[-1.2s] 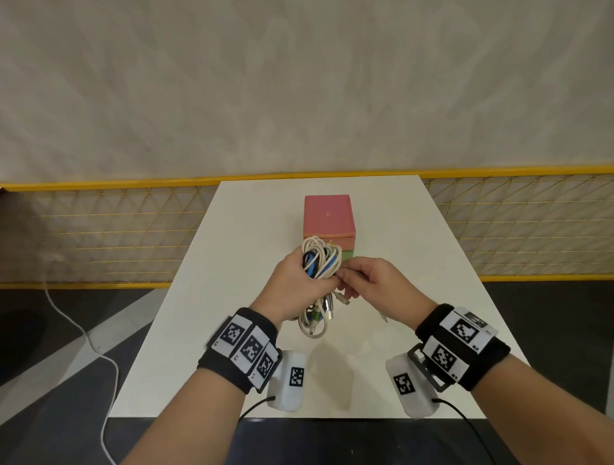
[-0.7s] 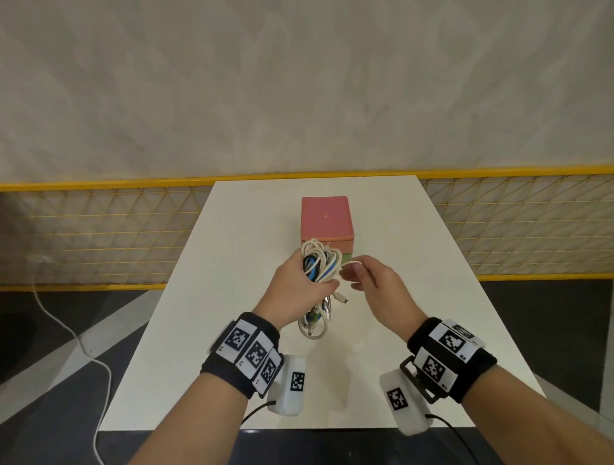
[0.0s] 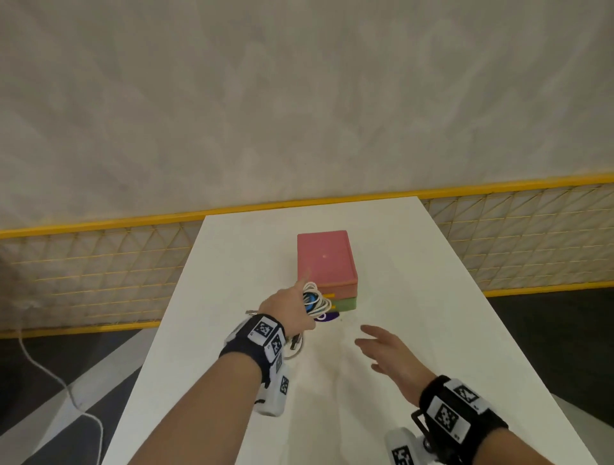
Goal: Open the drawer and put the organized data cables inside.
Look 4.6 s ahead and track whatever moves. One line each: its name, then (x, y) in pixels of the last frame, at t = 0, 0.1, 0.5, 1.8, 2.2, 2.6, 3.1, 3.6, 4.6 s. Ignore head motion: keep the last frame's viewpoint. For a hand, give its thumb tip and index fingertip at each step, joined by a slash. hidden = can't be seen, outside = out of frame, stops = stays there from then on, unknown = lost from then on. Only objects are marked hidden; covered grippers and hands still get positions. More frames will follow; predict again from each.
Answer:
bundle of white and blue data cables: (311, 309) (311, 305) (306, 310) hidden (335, 309) (334, 308) (334, 311) (334, 315) (339, 303)
green drawer with yellow handle: (342, 305) (342, 305) (339, 302) (340, 299) (340, 299) (340, 299) (340, 299) (333, 311) (327, 305)
left hand: (310, 323)/(311, 269) (307, 320)/(313, 268) (299, 324)/(314, 273) (340, 325)/(332, 325) (334, 318)/(323, 310) (341, 346)/(325, 333) (337, 332)/(318, 301) (315, 291)/(326, 264) (312, 294)/(327, 265)
right hand: (359, 346)/(359, 329) (360, 335)/(363, 318) (330, 304)/(345, 299) (347, 335)/(338, 296) (346, 340)/(337, 305) (347, 341)/(338, 303) (355, 339)/(332, 308) (334, 365)/(323, 331) (333, 315)/(317, 301)

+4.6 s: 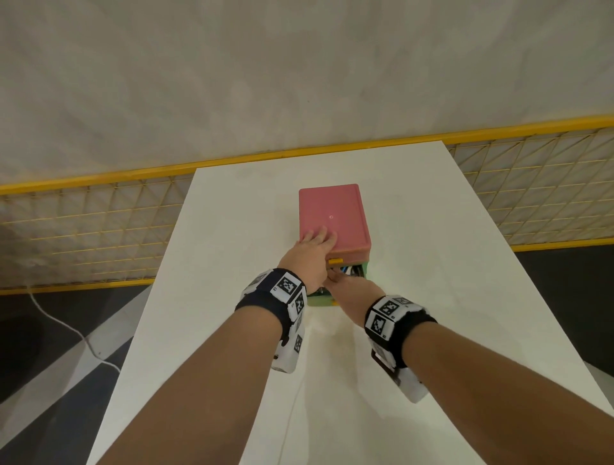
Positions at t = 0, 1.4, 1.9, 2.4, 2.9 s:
green drawer with yellow handle: (332, 290) (340, 279) (330, 275) (331, 276) (329, 264)
right hand: (340, 286)/(322, 270) (336, 290)/(369, 251) (313, 272)/(380, 233) (327, 275)/(375, 240) (331, 264)/(392, 224)

